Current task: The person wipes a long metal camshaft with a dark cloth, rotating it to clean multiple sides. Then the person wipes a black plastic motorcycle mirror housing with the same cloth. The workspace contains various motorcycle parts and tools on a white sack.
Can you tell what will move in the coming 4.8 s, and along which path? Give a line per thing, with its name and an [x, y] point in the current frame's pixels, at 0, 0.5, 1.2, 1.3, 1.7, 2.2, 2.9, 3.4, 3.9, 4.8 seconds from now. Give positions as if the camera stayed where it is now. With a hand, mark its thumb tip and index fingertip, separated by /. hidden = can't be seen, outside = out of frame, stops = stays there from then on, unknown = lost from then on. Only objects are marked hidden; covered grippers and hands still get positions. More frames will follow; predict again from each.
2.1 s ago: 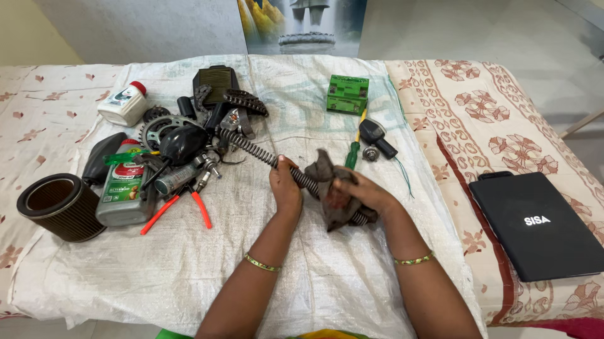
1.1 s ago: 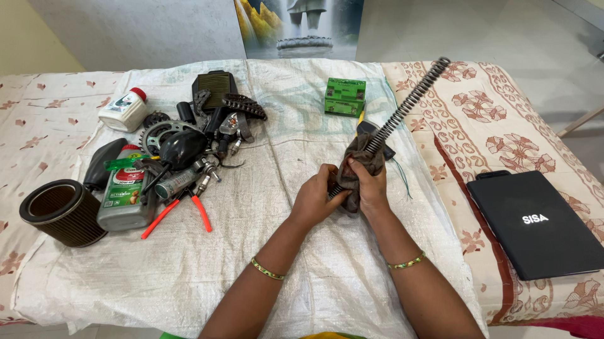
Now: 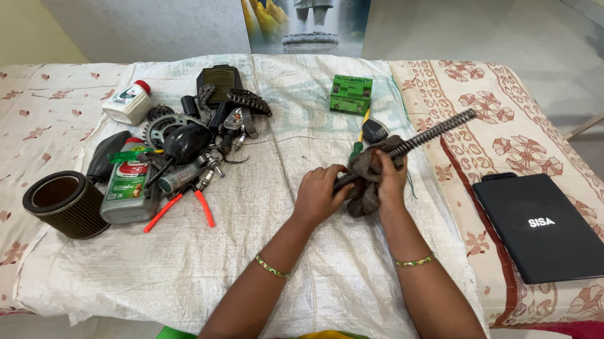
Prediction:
long metal coil spring: [402, 149] [401, 157] [355, 159] [349, 159] [335, 165] [294, 169] [280, 168] [285, 166] stops
dark brown cloth with red patches: [371, 175] [392, 169] [382, 172] [381, 172] [374, 177] [345, 179] [362, 190] [363, 177] [363, 179] [365, 187]
left hand: [350, 185]/[342, 171] [337, 172]/[345, 175] [313, 158]/[325, 161] [302, 153]/[316, 167] [324, 162]/[330, 163] [281, 155]/[292, 168] [256, 158]/[271, 165] [270, 157]/[278, 165] [269, 159]/[278, 166] [262, 161]/[273, 166]
right hand: [380, 152]/[388, 146] [408, 145]/[409, 141] [401, 147]/[403, 144] [401, 145]/[406, 141] [395, 146]/[396, 144] [349, 163]/[351, 154] [350, 188]/[355, 166] [361, 161]/[367, 150] [360, 164]/[369, 153] [372, 157]/[364, 149]

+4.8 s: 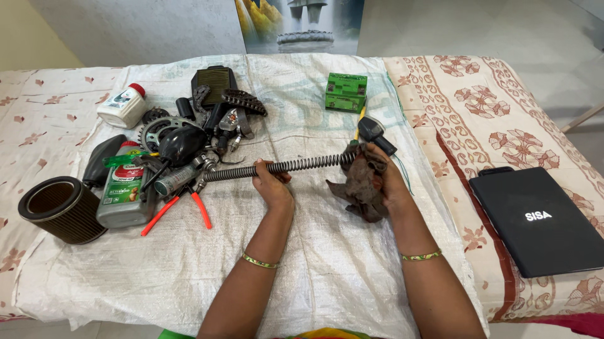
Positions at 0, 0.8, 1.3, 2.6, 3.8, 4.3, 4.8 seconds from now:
dark brown cloth with red patches: [361, 184] [363, 187] [336, 192] [317, 174] [323, 186] [332, 185] [337, 196]
left hand: [258, 160]/[269, 165] [259, 158]/[268, 166] [277, 156]/[283, 166] [289, 157]/[294, 169] [281, 158]/[287, 168] [277, 157]/[283, 165] [265, 157]/[274, 166]
right hand: [368, 154]/[359, 146] [363, 163]/[360, 156] [326, 184]/[321, 175] [319, 190]/[314, 176] [323, 185]/[323, 164] [332, 189]/[327, 169] [327, 189]/[327, 167]

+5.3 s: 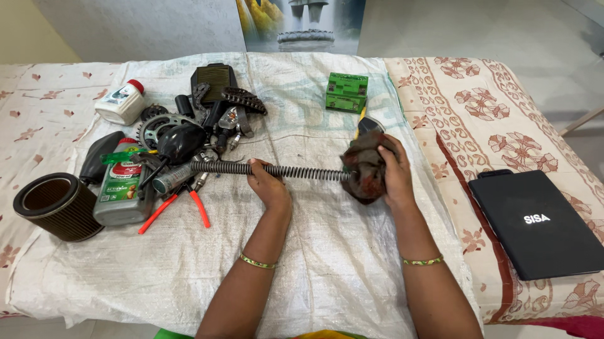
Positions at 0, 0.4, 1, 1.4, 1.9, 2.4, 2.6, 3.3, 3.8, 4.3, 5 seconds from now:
long metal coil spring: [275, 170] [271, 170] [280, 172] [267, 173] [270, 174] [273, 172] [278, 176] [287, 173] [329, 150] [394, 146] [384, 152]
dark brown cloth with red patches: [365, 168] [342, 184] [371, 172] [364, 212] [357, 161] [337, 195] [345, 170] [324, 192] [340, 182] [369, 161] [363, 166]
left hand: [251, 160]/[263, 167] [253, 160]/[264, 167] [261, 158]/[272, 166] [245, 156]/[257, 165] [246, 157]/[255, 164] [254, 155]/[264, 164] [261, 153]/[268, 162] [274, 154]/[283, 165] [324, 164]/[312, 154] [353, 193]/[344, 176] [343, 185]/[331, 185]
right hand: [379, 147]/[374, 135] [353, 154]/[341, 163] [393, 141]/[377, 149] [348, 185]/[345, 186] [387, 144]/[363, 141] [342, 191]/[339, 182] [352, 176]/[350, 167] [315, 206]/[317, 179] [330, 181]/[330, 169] [376, 150]/[371, 144] [368, 153]/[367, 145]

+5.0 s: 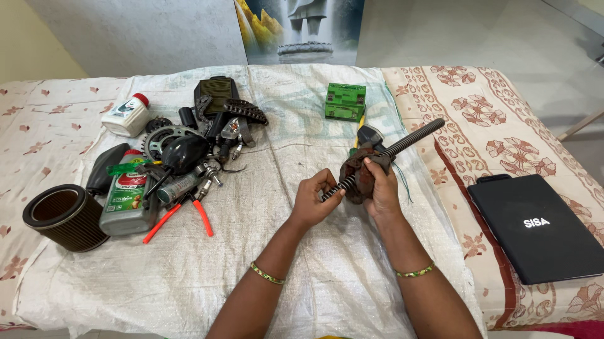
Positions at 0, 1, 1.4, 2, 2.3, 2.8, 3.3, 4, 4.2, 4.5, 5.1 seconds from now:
long metal coil spring: [382, 159] [355, 166] [337, 171] [291, 170] [288, 171] [296, 179] [278, 178] [285, 167] [283, 164] [292, 165] [303, 171]
dark brown cloth with red patches: [362, 173] [372, 176] [356, 179] [362, 159] [351, 179] [337, 197] [340, 204] [359, 164] [349, 177] [360, 179] [353, 203]
left hand: [343, 191]/[331, 191] [341, 184]/[338, 174] [327, 172]/[331, 167] [275, 160]/[286, 168] [276, 160]/[289, 168] [282, 160]/[293, 172] [258, 164]/[271, 172] [281, 158]/[285, 161] [281, 157]/[284, 159] [297, 159]/[299, 163] [300, 159]/[302, 163]
right hand: [367, 160]/[366, 152] [388, 155]/[384, 154] [370, 157]/[368, 155] [379, 153]/[376, 143] [351, 169]/[355, 167] [329, 201]/[323, 177] [331, 225]/[328, 197] [362, 161]/[367, 148] [354, 166]/[351, 156] [376, 153]/[361, 154] [344, 193]/[338, 182]

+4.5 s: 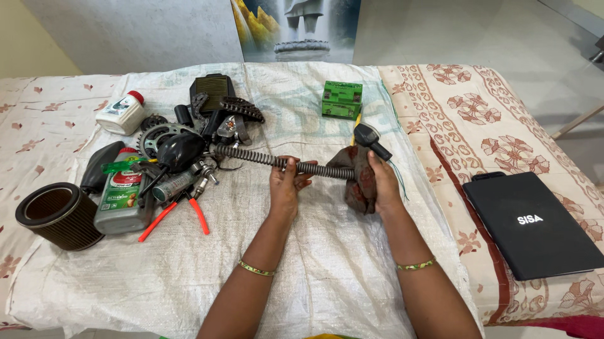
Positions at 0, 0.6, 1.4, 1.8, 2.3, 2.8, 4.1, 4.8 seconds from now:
long metal coil spring: [288, 164] [299, 170] [290, 178] [284, 179] [280, 177] [278, 178] [262, 174] [264, 175]
dark brown cloth with red patches: [356, 178] [349, 202] [350, 174] [321, 188] [341, 170] [347, 166] [337, 179] [350, 177]
left hand: [292, 158]/[295, 161] [295, 158]/[298, 162] [287, 160]/[289, 168] [282, 161]/[286, 167] [275, 158]/[276, 166] [270, 160]/[274, 168] [252, 155]/[256, 161] [256, 156]/[259, 164]
right hand: [372, 152]/[357, 152] [340, 192]/[334, 181] [360, 159]/[359, 146] [326, 209]/[328, 161] [365, 160]/[357, 147] [366, 146]/[363, 134] [314, 231]/[313, 199] [367, 206]/[379, 162]

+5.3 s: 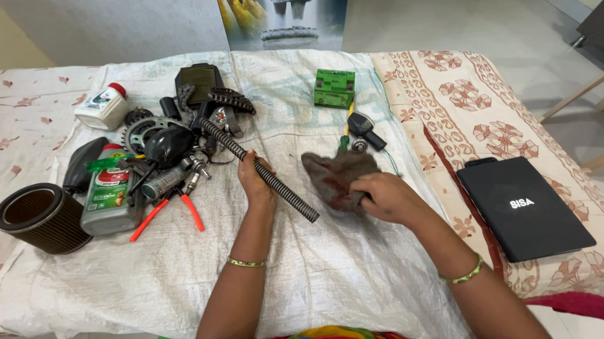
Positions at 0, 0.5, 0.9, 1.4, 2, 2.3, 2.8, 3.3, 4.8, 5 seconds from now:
long metal coil spring: [259, 169] [264, 170] [264, 171] [265, 171] [251, 163] [261, 166] [244, 165] [254, 170] [380, 134] [391, 132]
dark brown cloth with red patches: [340, 178] [330, 177] [323, 172] [325, 172] [280, 182] [284, 190] [314, 201] [335, 202] [342, 164] [347, 163]
left hand: [250, 149]/[253, 157] [255, 150]/[258, 158] [257, 150]/[258, 158] [259, 151]/[262, 159] [253, 155]/[256, 162] [258, 154]/[262, 160] [232, 152]/[239, 160] [242, 149]/[251, 154] [331, 182]/[329, 167] [333, 186]/[330, 168]
right hand: [365, 200]/[355, 191] [342, 160]/[338, 140] [317, 189]/[321, 150] [340, 172]/[325, 154] [285, 201]/[286, 200] [277, 200]/[281, 167] [312, 213]/[299, 188] [334, 201]/[317, 186] [345, 153]/[346, 148] [350, 152]/[350, 147]

